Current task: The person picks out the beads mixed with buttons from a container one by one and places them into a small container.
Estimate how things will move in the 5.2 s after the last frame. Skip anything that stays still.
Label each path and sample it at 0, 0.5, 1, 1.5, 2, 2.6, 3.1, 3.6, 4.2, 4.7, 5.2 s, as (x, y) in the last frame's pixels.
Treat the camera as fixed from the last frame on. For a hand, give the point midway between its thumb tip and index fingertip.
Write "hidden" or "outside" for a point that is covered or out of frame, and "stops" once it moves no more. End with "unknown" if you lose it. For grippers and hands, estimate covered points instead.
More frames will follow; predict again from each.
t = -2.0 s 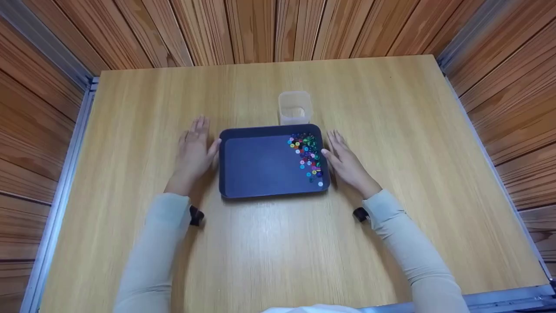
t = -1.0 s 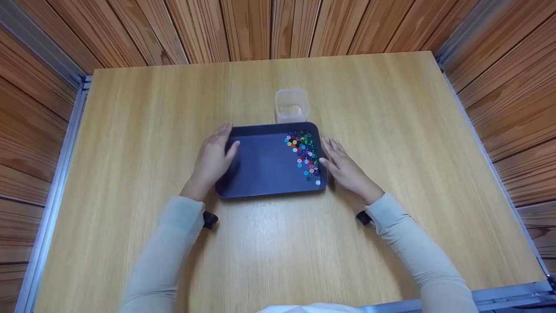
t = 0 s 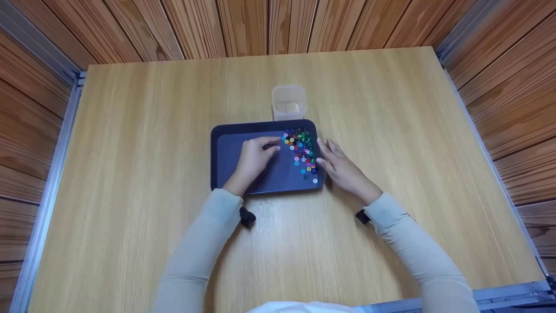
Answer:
dark blue bead: hidden hidden hidden hidden hidden (288, 125) (289, 103) (292, 102) stops
left hand: (284, 144) (301, 146) (305, 147) (307, 149) (305, 146) (287, 126) (286, 105) (291, 103) (289, 114) (298, 136) (308, 151)

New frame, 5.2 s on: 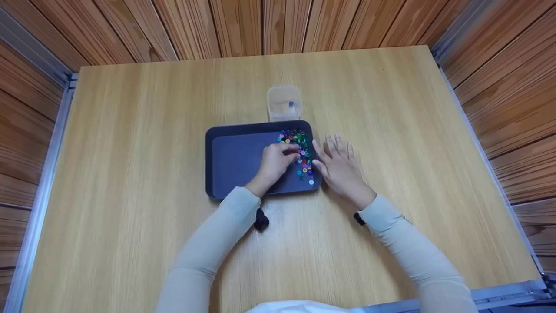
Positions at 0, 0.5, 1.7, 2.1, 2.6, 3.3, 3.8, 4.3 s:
clear bead: hidden hidden (287, 137) (281, 127) (279, 100) hidden hidden hidden
left hand: (304, 152) (306, 155) (289, 137) (282, 127) (284, 102) (289, 104) (289, 104) (298, 129)

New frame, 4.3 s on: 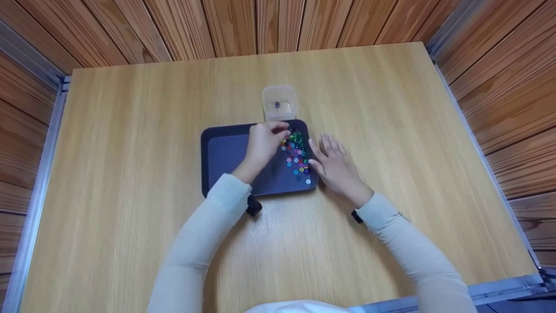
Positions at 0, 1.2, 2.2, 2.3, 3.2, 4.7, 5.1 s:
bright blue bead: hidden hidden (303, 161) (300, 156) (273, 104) (289, 112) (289, 112)
left hand: (293, 129) (312, 170) (307, 160) (303, 155) (276, 105) (281, 108) (296, 137)

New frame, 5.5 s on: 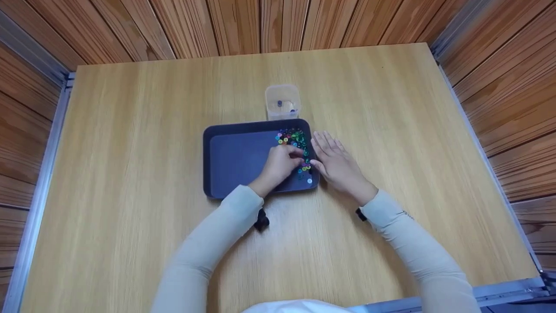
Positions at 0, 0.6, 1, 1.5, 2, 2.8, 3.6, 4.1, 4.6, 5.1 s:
pale translucent bead: hidden hidden hidden (300, 152) (281, 136) (276, 104) hidden hidden hidden hidden
left hand: (308, 158) (312, 161) (314, 163) (304, 153) (286, 139) (280, 103) (282, 105) (285, 113) (297, 133) (310, 151)

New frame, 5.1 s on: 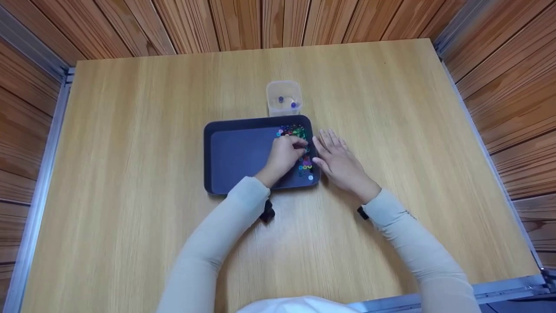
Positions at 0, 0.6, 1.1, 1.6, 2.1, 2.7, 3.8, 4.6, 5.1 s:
clear bead: hidden hidden (309, 151) (292, 126) (282, 110) hidden hidden hidden hidden
left hand: (311, 148) (313, 151) (314, 152) (294, 126) (285, 108) (287, 99) (302, 125) (312, 146) (313, 151)

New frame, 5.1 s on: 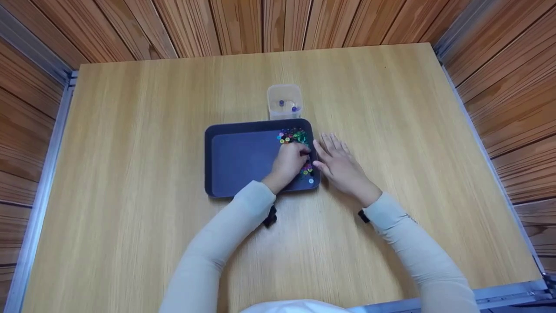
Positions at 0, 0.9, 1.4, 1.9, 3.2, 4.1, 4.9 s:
clear bead: hidden (283, 109) (277, 98) hidden hidden hidden hidden
left hand: (314, 154) (285, 109) (281, 98) (283, 99) (299, 120) (307, 141) (307, 146)

